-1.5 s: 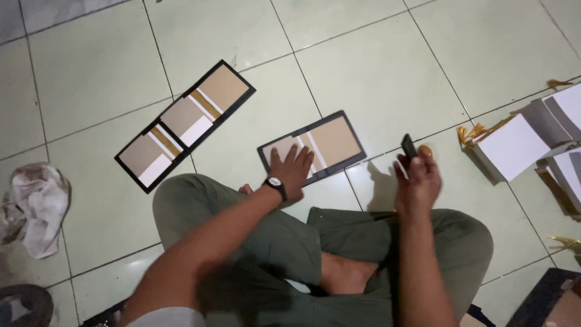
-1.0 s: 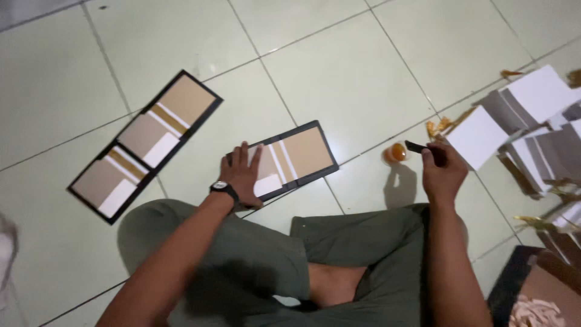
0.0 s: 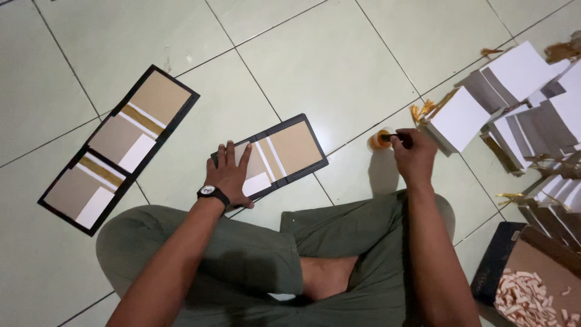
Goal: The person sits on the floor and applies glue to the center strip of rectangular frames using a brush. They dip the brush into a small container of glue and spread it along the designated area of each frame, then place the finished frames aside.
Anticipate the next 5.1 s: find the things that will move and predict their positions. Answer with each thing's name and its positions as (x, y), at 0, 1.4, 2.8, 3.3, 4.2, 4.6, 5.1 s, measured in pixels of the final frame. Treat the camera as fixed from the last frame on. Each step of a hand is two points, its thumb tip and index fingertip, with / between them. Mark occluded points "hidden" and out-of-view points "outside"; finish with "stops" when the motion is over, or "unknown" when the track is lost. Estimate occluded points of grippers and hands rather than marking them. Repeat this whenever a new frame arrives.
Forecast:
black glue brush: (393, 137) (407, 141) (465, 117) (342, 119) (504, 102) (580, 117) (529, 145)
left hand: (251, 209)/(248, 147) (256, 207)/(256, 145) (255, 208)/(251, 145) (254, 207)/(246, 145) (423, 135)/(425, 120) (381, 112)/(376, 112) (398, 96)/(406, 105)
right hand: (392, 138)/(397, 132) (420, 135)/(414, 147) (496, 106)/(483, 124) (365, 103)/(365, 131) (547, 88)/(530, 120) outside (570, 138)/(552, 164)

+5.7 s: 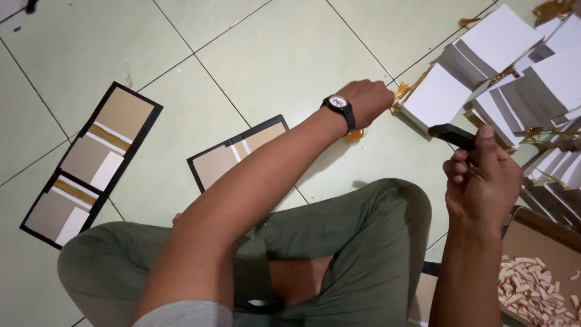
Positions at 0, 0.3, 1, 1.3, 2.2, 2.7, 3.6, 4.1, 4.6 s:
black glue brush: (456, 136) (442, 134) (263, 131) (236, 136) (234, 147) (238, 149) (240, 149) stops
left hand: (361, 101)/(372, 111) (313, 90)/(329, 93) (228, 206)/(207, 146) (229, 209)/(213, 149) (222, 192)/(212, 149) (227, 199)/(214, 148) (232, 203)/(215, 149) stops
right hand: (484, 125)/(475, 152) (471, 124)/(468, 159) (276, 119)/(279, 132) (245, 126)/(249, 130) (233, 148)/(233, 143) (237, 150)/(237, 147) (239, 149)/(242, 146) (242, 153)/(243, 149) (242, 156)/(245, 152)

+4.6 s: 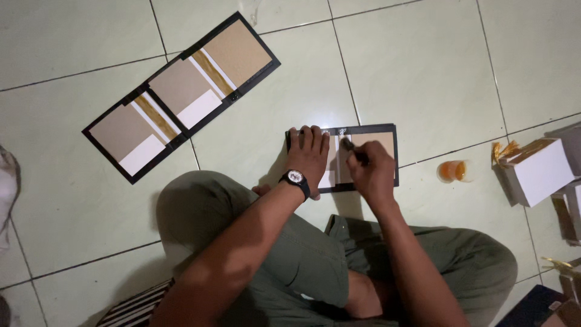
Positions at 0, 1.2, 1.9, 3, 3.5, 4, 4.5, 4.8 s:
black glue brush: (354, 151) (354, 165) (353, 192) (368, 198) (511, 174) (474, 174) (505, 179) (530, 184)
left hand: (317, 195)/(326, 136) (315, 191)/(326, 136) (319, 168)/(326, 138) (316, 182)/(326, 138) (317, 201)/(328, 135) (321, 203)/(330, 136) stops
right hand: (352, 155)/(356, 153) (351, 173)/(356, 171) (350, 199)/(354, 196) (373, 204)/(377, 201) (527, 179)/(530, 177) (476, 168)/(483, 167) (527, 181)/(526, 181) (553, 189)/(552, 186)

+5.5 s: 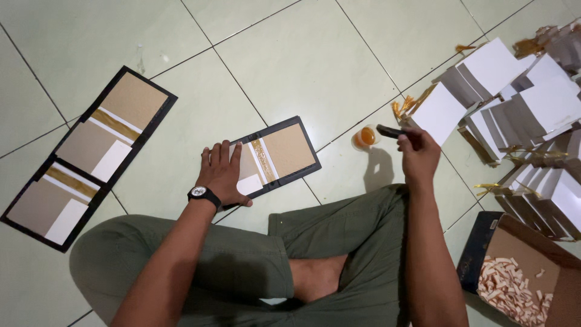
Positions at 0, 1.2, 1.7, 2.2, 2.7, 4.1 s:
black glue brush: (392, 133) (456, 112) (433, 126) (398, 138) (391, 137) (421, 130)
right hand: (401, 136)/(405, 128) (460, 123)/(477, 117) (436, 135)/(450, 129) (400, 145)/(409, 134) (392, 145)/(399, 134) (415, 145)/(439, 131)

